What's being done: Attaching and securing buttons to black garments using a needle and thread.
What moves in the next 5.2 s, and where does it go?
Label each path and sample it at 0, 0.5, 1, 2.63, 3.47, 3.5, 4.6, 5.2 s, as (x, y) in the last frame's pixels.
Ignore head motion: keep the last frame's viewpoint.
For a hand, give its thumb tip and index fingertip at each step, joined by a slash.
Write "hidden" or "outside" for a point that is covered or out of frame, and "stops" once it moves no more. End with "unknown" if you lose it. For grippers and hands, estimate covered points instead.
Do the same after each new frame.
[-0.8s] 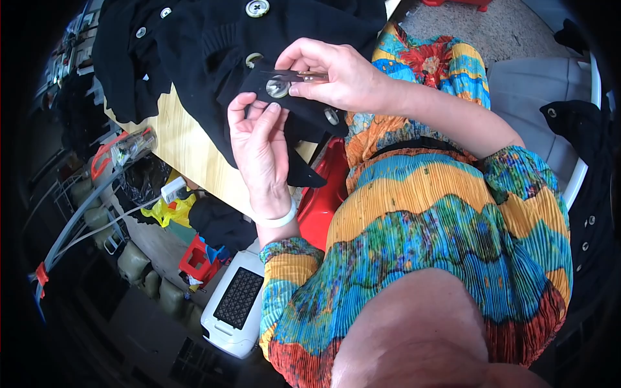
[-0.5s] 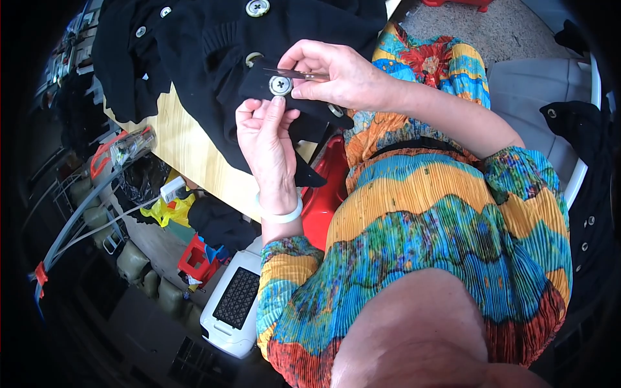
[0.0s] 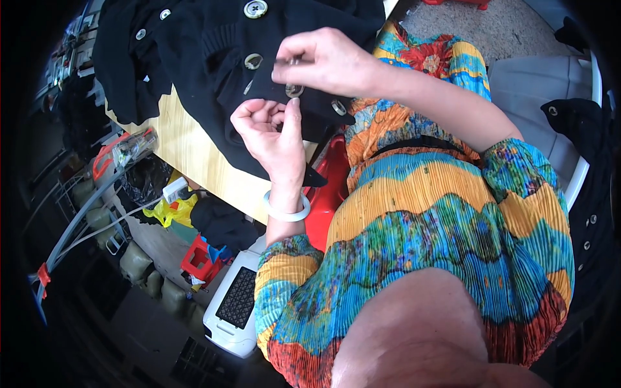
black knit cardigan with buttons: (233, 66) (233, 67) (233, 66) (233, 67) (236, 70) (238, 68) (226, 80) (236, 68)
small metal thread snips: (294, 62) (304, 79) (309, 50) hidden (339, 24) (335, 29) (232, 17) (321, 80)
left hand: (295, 101)/(261, 100) (275, 104)/(277, 96) (261, 123)/(265, 106) (267, 134)/(258, 93) (239, 110)/(256, 88) (238, 105)/(256, 83) (271, 93)/(278, 104) (246, 95)/(265, 98)
right hand: (277, 74)/(280, 67) (302, 101)/(292, 82) (292, 67)/(292, 45) (315, 102)/(318, 88) (325, 29)/(318, 14) (314, 48)/(298, 23) (228, 56)/(222, 38) (330, 93)/(323, 69)

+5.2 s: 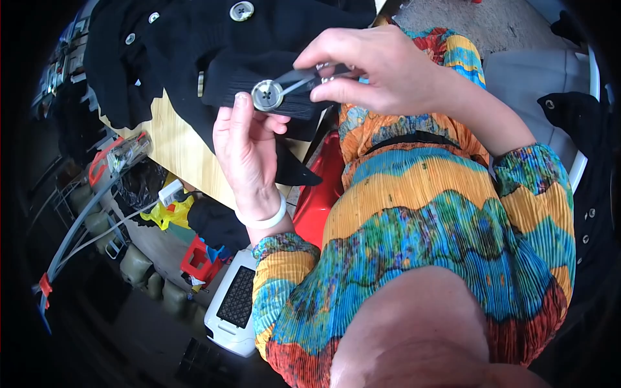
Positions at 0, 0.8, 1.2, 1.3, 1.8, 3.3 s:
small metal thread snips: (310, 77) (311, 73) (300, 88) (303, 86) (313, 64) (319, 63)
left hand: (234, 95)/(254, 97) (240, 94)/(261, 96) (238, 94)/(257, 94) (238, 93)/(258, 92) (238, 93)/(260, 92) (239, 133)/(263, 99)
right hand: (320, 90)/(312, 65) (315, 89)/(314, 71) (318, 94)/(313, 74) (318, 94)/(313, 75) (314, 79)/(313, 60) (310, 116)/(288, 69)

